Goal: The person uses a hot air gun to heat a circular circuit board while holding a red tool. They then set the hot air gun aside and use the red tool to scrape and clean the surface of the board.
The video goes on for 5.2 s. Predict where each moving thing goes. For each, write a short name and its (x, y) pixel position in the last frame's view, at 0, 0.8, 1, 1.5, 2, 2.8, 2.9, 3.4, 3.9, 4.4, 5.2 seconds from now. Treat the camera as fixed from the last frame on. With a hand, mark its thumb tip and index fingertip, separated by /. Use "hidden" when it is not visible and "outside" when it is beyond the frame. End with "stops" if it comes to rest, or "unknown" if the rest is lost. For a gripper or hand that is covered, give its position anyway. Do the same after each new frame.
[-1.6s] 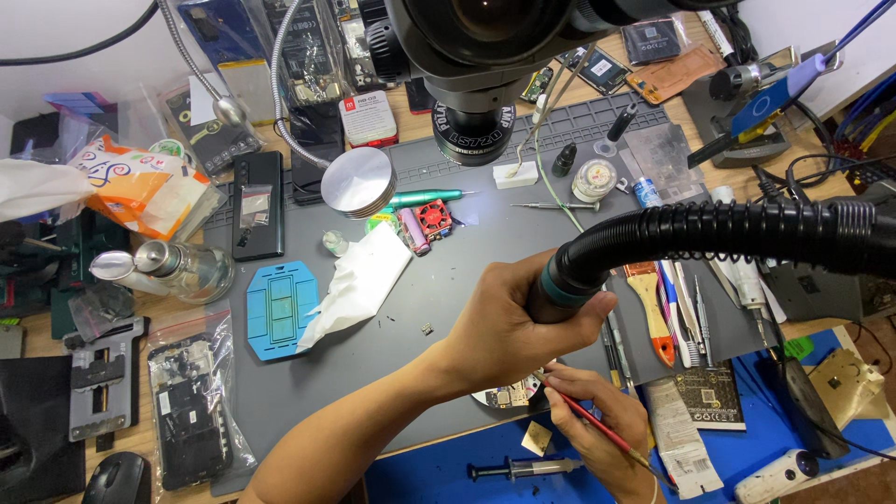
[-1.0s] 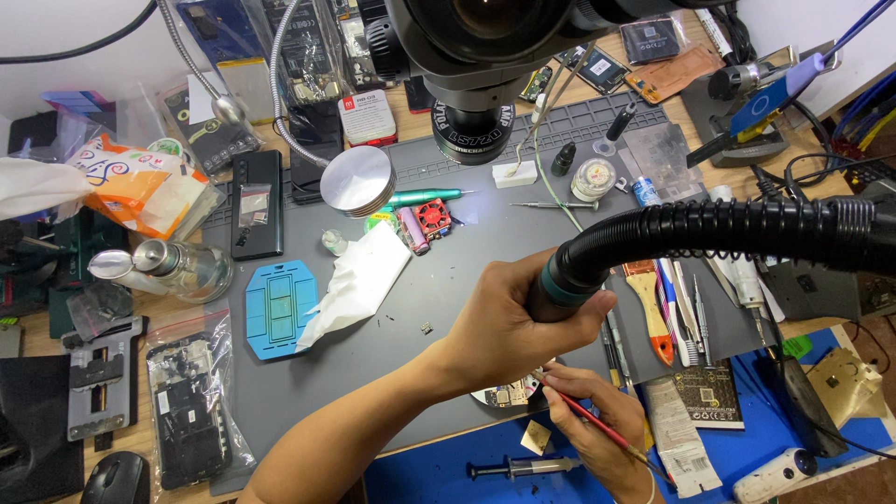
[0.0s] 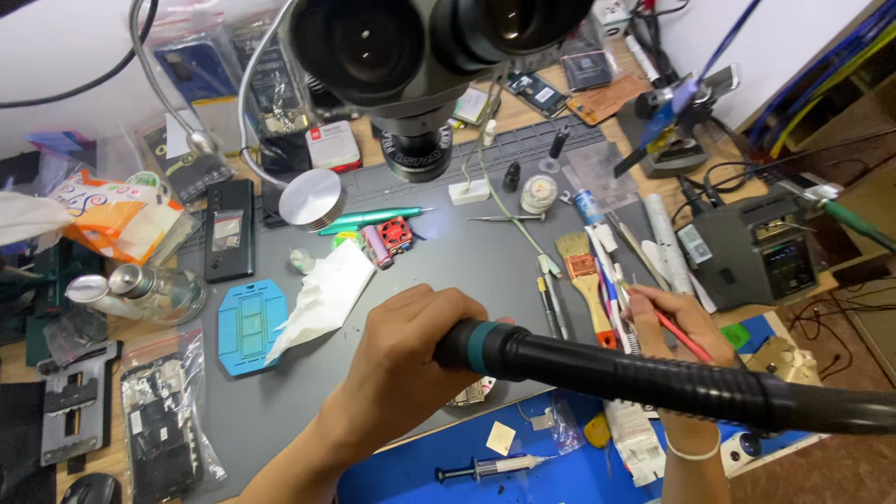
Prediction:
black hot air gun with teal ring: (483, 347) (614, 293) (657, 276) (880, 41) (771, 63) (728, 94) stops
red-handled scraping tool: (678, 335) (525, 335) (497, 335) (497, 335) (497, 335) (497, 335) (497, 335) (545, 324) (531, 384) (517, 364) (515, 364)
circular white holder with circuit board: (472, 391) (472, 391) (472, 391) (472, 391) (463, 371) (460, 383) (462, 382) (443, 374) stops
left hand: (505, 334)/(476, 331) (624, 315)/(598, 288) (684, 320)/(656, 279) (439, 333)/(445, 306) (469, 429)/(434, 324) (464, 425)/(437, 342) (467, 422)/(439, 342) (474, 411)/(409, 347) (471, 415)/(407, 345) (454, 418)/(412, 354) (455, 417)/(419, 356)
right hand: (641, 298)/(634, 288) (563, 315)/(593, 318) (575, 311)/(591, 277) (832, 33)/(874, 33) (737, 61)/(778, 68) (590, 308)/(596, 333) (515, 350)/(534, 375) (532, 323)/(524, 324) (489, 372)/(490, 362) (475, 363)/(468, 354) (475, 363)/(469, 357)

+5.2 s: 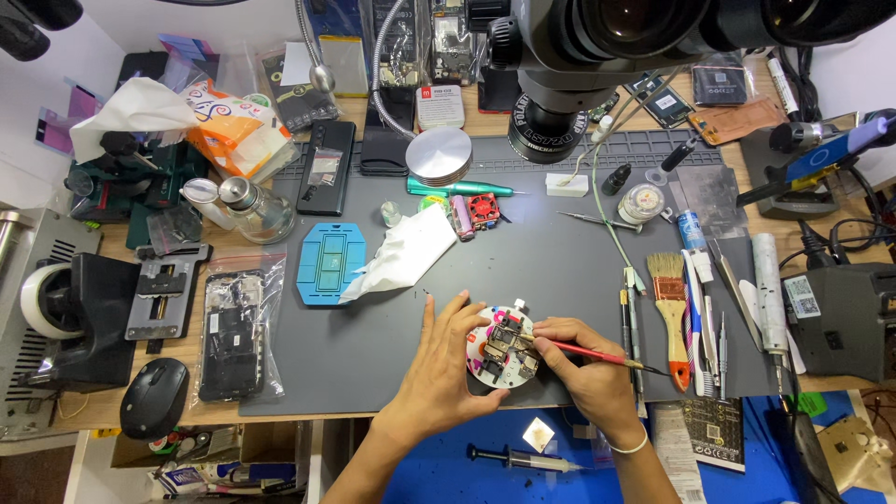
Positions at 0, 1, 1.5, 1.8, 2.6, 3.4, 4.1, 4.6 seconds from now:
red-handled scraping tool: (591, 354) (568, 386) (570, 385) (571, 384) (599, 377) (603, 381) (604, 382) (598, 377)
right hand: (540, 344)/(534, 337) (527, 361)/(524, 354) (526, 358)/(525, 352) (525, 359)/(524, 351) (558, 353)/(556, 349) (559, 359)/(555, 357) (564, 358)/(559, 357) (569, 357)/(561, 334)

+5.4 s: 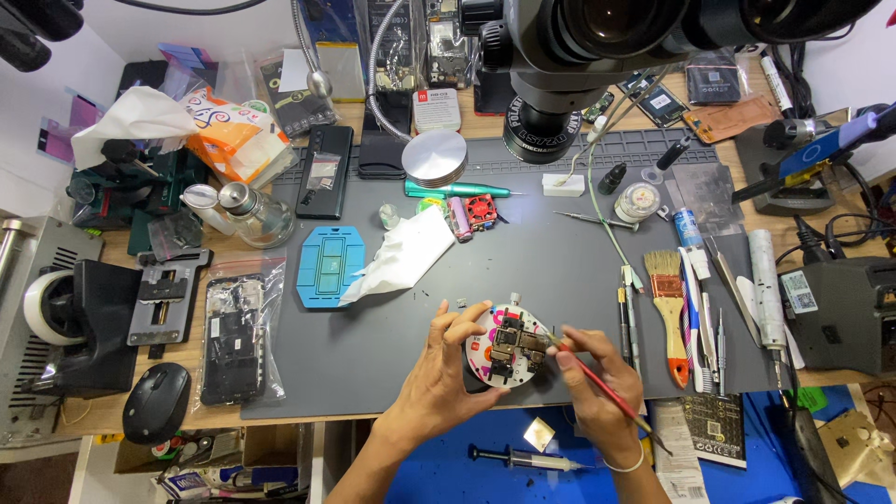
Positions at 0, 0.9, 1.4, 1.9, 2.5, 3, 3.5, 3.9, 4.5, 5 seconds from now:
red-handled scraping tool: (602, 386) (592, 360) (546, 354) (581, 389) (567, 399) (562, 396) stops
circular white holder with circuit board: (505, 346) (480, 340) (481, 338) (469, 342) (480, 333) stops
left hand: (507, 391)/(486, 332) (492, 405)/(455, 302) (500, 384)/(449, 302) (495, 377)/(434, 305) (491, 378)/(459, 291) stops
right hand: (560, 358)/(565, 330) (571, 337)/(576, 306) (521, 331)/(508, 310) (548, 364)/(535, 342) (527, 375)/(521, 354) (521, 373)/(514, 357) (520, 367)/(511, 353) stops

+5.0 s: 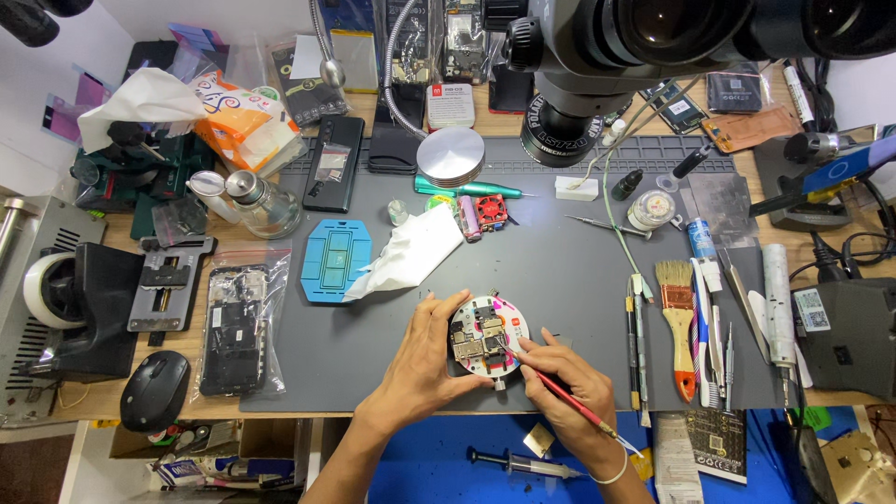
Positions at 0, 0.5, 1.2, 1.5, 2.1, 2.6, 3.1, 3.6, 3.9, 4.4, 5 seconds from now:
red-handled scraping tool: (570, 400) (569, 402) (569, 403) (569, 403) (590, 388) (579, 404) (579, 404) (580, 401) stops
left hand: (491, 386)/(466, 296) (491, 386)/(466, 296) (491, 386)/(467, 297) (494, 388)/(475, 302) (443, 329)/(459, 340) (499, 385)/(470, 297) stops
right hand: (524, 371)/(518, 357) (525, 372)/(519, 355) (524, 372)/(520, 354) (527, 372)/(523, 355) (542, 368)/(542, 348) (532, 372)/(529, 364) (529, 372)/(526, 359) stops

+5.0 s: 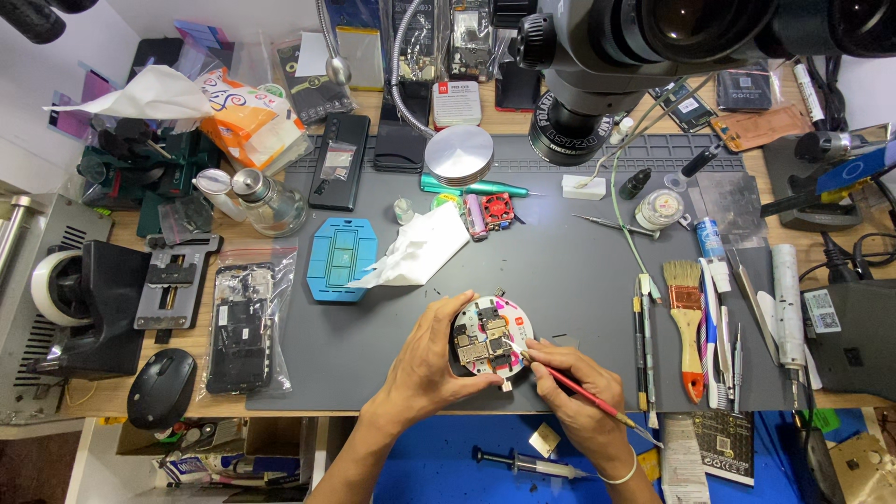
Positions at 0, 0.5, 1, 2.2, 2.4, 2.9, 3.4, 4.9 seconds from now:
left hand: (502, 382)/(470, 296) (501, 382)/(470, 296) (499, 381)/(470, 295) (499, 381)/(470, 296) (501, 380)/(470, 296) (500, 381)/(473, 296) (499, 381)/(487, 315) (499, 381)/(478, 299)

